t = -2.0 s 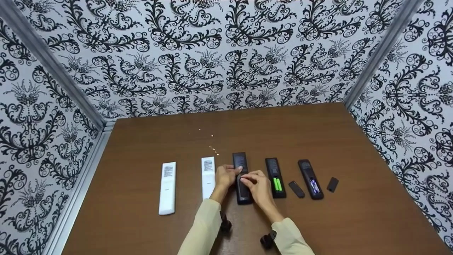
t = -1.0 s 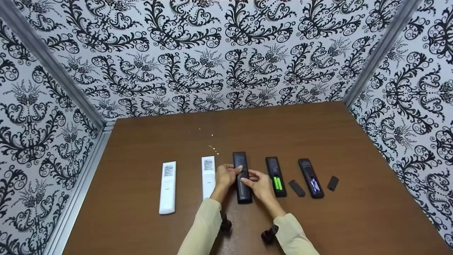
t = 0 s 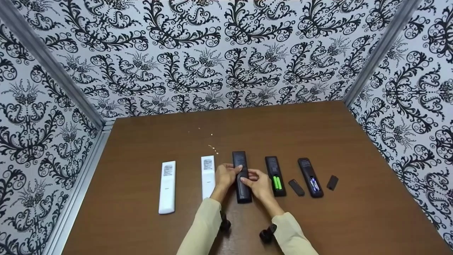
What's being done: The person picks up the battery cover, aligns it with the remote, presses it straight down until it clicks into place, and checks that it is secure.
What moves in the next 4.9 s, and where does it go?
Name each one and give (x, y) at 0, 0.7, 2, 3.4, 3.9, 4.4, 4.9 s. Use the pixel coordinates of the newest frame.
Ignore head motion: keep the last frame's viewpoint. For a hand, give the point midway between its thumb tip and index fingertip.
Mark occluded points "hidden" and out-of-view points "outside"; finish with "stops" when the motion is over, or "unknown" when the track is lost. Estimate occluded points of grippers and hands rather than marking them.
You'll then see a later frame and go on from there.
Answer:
dark gray battery cover: (297, 187) (297, 187) hidden (296, 187) (295, 185) (295, 181) (289, 181)
left hand: (240, 168) (239, 170) (255, 167) (277, 172) (276, 168) (273, 169) (272, 170)
right hand: (246, 176) (246, 177) (285, 182) (300, 190) (299, 190) (303, 185) (294, 181)

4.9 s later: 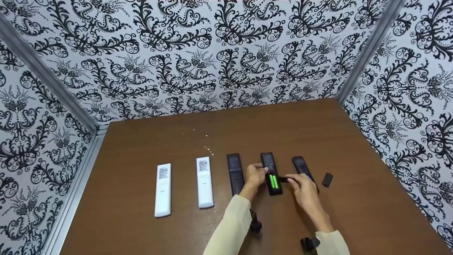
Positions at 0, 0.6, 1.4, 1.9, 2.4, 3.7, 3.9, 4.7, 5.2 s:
dark gray battery cover: (285, 179) (281, 175) (275, 183) stops
left hand: (267, 169) (268, 170) (267, 170) (267, 170) (267, 170) (267, 170) (267, 171) (300, 169) (309, 170)
right hand: (289, 180) (282, 174) (274, 175) (273, 177) (271, 176) (276, 173) (275, 173) (323, 173) (333, 180)

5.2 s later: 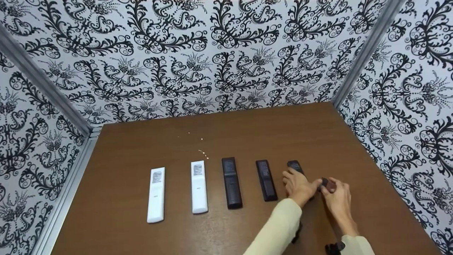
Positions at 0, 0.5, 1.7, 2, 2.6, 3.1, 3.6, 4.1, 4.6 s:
short black battery cover: (325, 183) (322, 185) (317, 179) (316, 179) (317, 180) (315, 186) (306, 186) (305, 190) (304, 190)
rounded black remote control: (297, 169) (300, 170) (305, 180) (301, 179) stops
right hand: (328, 185) (320, 192) (321, 185) (317, 187) (318, 188) (318, 178) (308, 180) (306, 181) (303, 180)

